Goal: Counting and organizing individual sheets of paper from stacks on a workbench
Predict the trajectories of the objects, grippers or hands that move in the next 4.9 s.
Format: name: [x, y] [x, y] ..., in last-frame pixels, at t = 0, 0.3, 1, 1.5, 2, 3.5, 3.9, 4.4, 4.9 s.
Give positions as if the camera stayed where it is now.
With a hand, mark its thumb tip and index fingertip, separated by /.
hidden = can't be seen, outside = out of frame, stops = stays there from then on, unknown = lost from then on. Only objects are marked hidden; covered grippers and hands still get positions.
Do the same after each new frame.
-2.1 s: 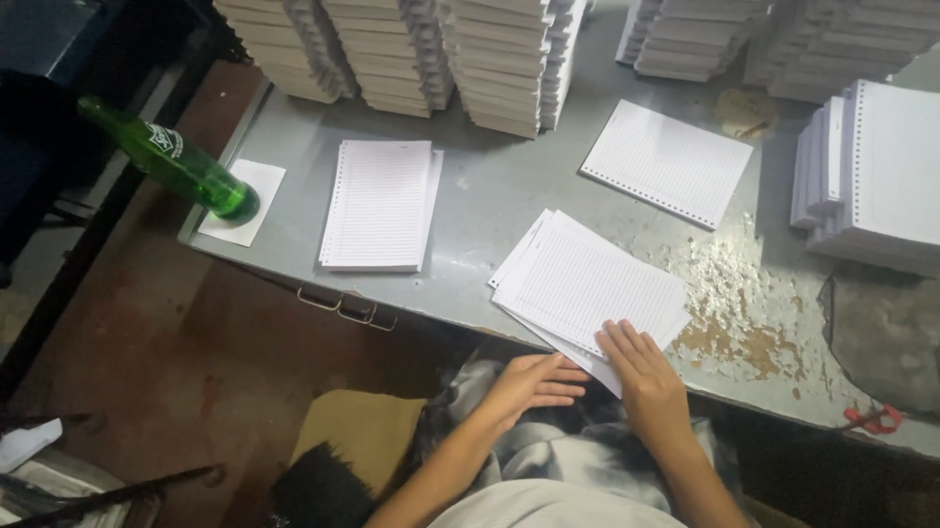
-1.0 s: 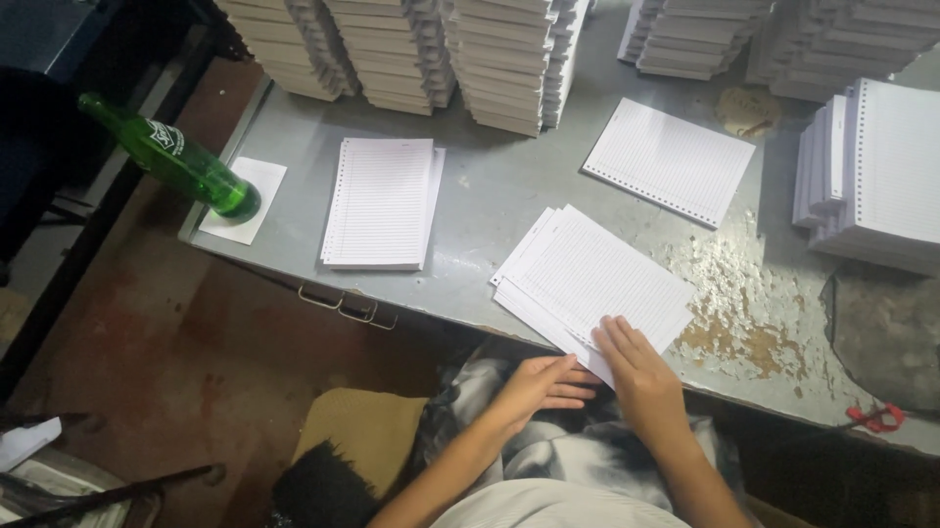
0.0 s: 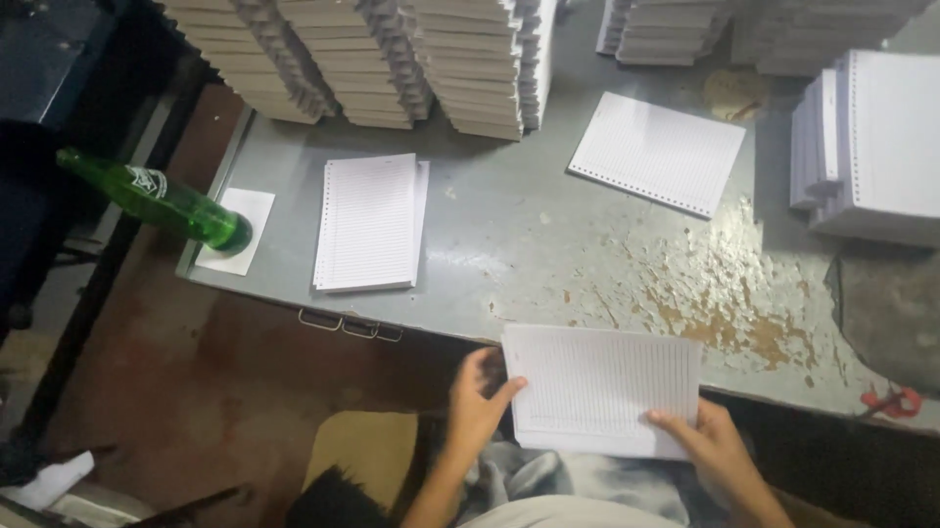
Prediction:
stack of unpunched lined paper sheets: [602, 390] [619, 348] [625, 313] [624, 302] [619, 303] [631, 301] [588, 354] [585, 347] [609, 361]
left hand: [520, 382]/[495, 352] [535, 342]/[524, 330] [568, 308]/[545, 255] [566, 310]/[558, 288] [568, 304]/[558, 287] [561, 329]/[540, 315] [543, 372]/[544, 340] [526, 347]/[527, 333] [575, 362]/[572, 356]
right hand: [653, 417]/[647, 400] [667, 365]/[657, 344] [676, 324]/[710, 272] [641, 322]/[602, 273] [680, 313]/[849, 281] [637, 370]/[637, 345] [656, 384]/[647, 358] [639, 387]/[634, 367] [622, 377]/[627, 368]

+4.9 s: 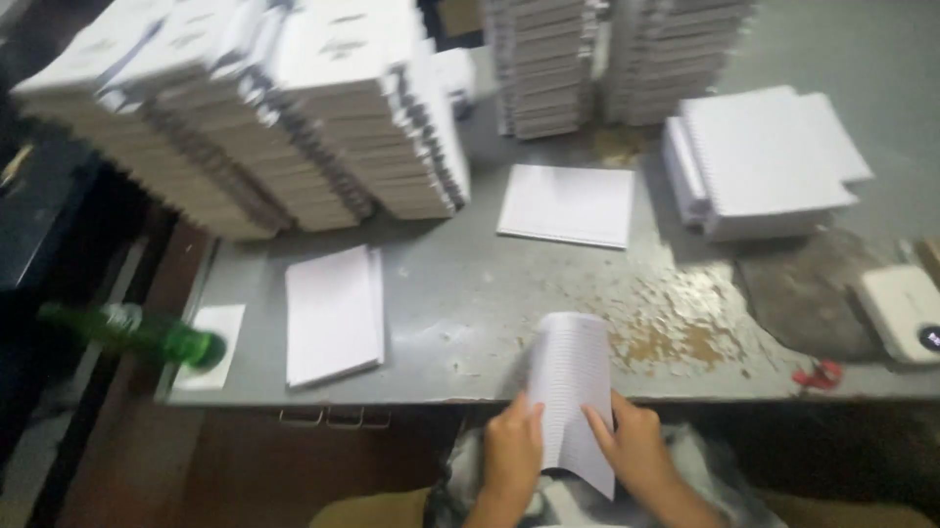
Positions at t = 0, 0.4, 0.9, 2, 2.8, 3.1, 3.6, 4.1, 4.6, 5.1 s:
stack of unpunched lined paper sheets: [571, 399] [558, 392] [526, 369] [493, 343] [482, 329] stops
left hand: [539, 407]/[537, 402] [530, 405]/[511, 390] [496, 373]/[468, 356] [462, 328]/[489, 328] [467, 332]/[482, 319] [465, 333]/[460, 309] [470, 332]/[484, 315] [464, 325]/[480, 315] [470, 332]/[483, 308] [462, 328]/[467, 296]
right hand: [587, 412]/[592, 403] [579, 410]/[594, 414] [556, 371]/[562, 364] [503, 328]/[501, 307] [481, 363]/[506, 312] stops

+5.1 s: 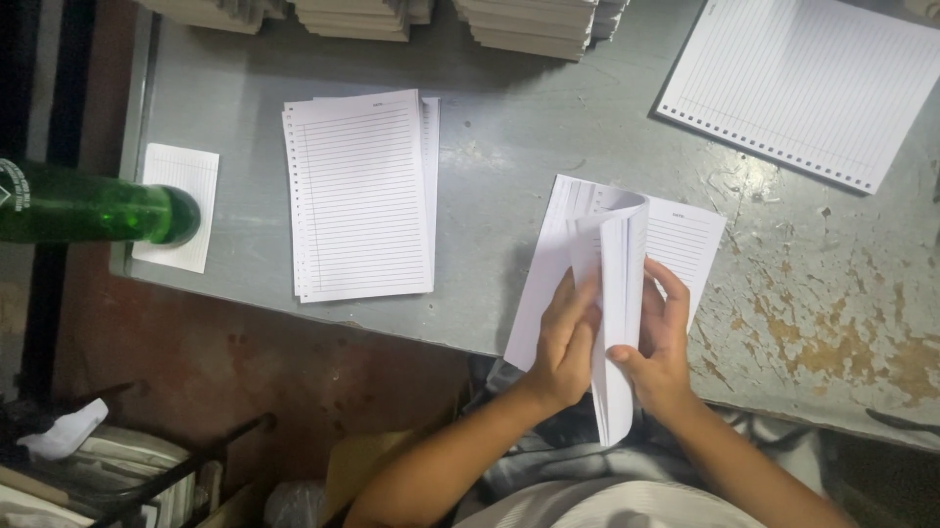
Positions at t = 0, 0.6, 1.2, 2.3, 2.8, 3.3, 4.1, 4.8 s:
left hand: [592, 306]/[610, 249] [609, 312]/[598, 243] [619, 319]/[620, 250] [619, 318]/[628, 259] [603, 309]/[627, 254] [618, 314]/[618, 248] [626, 323]/[628, 253] [599, 305]/[619, 255]

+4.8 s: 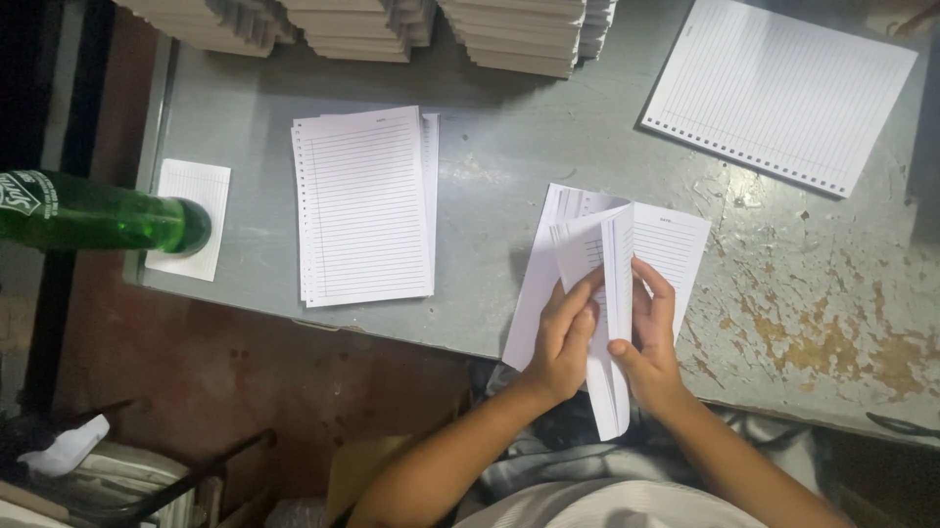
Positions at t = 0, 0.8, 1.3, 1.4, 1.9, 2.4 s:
left hand: [590, 303]/[609, 256] [618, 314]/[621, 255] [601, 304]/[606, 246] [603, 302]/[606, 244] [616, 311]/[612, 250] [610, 304]/[606, 254]

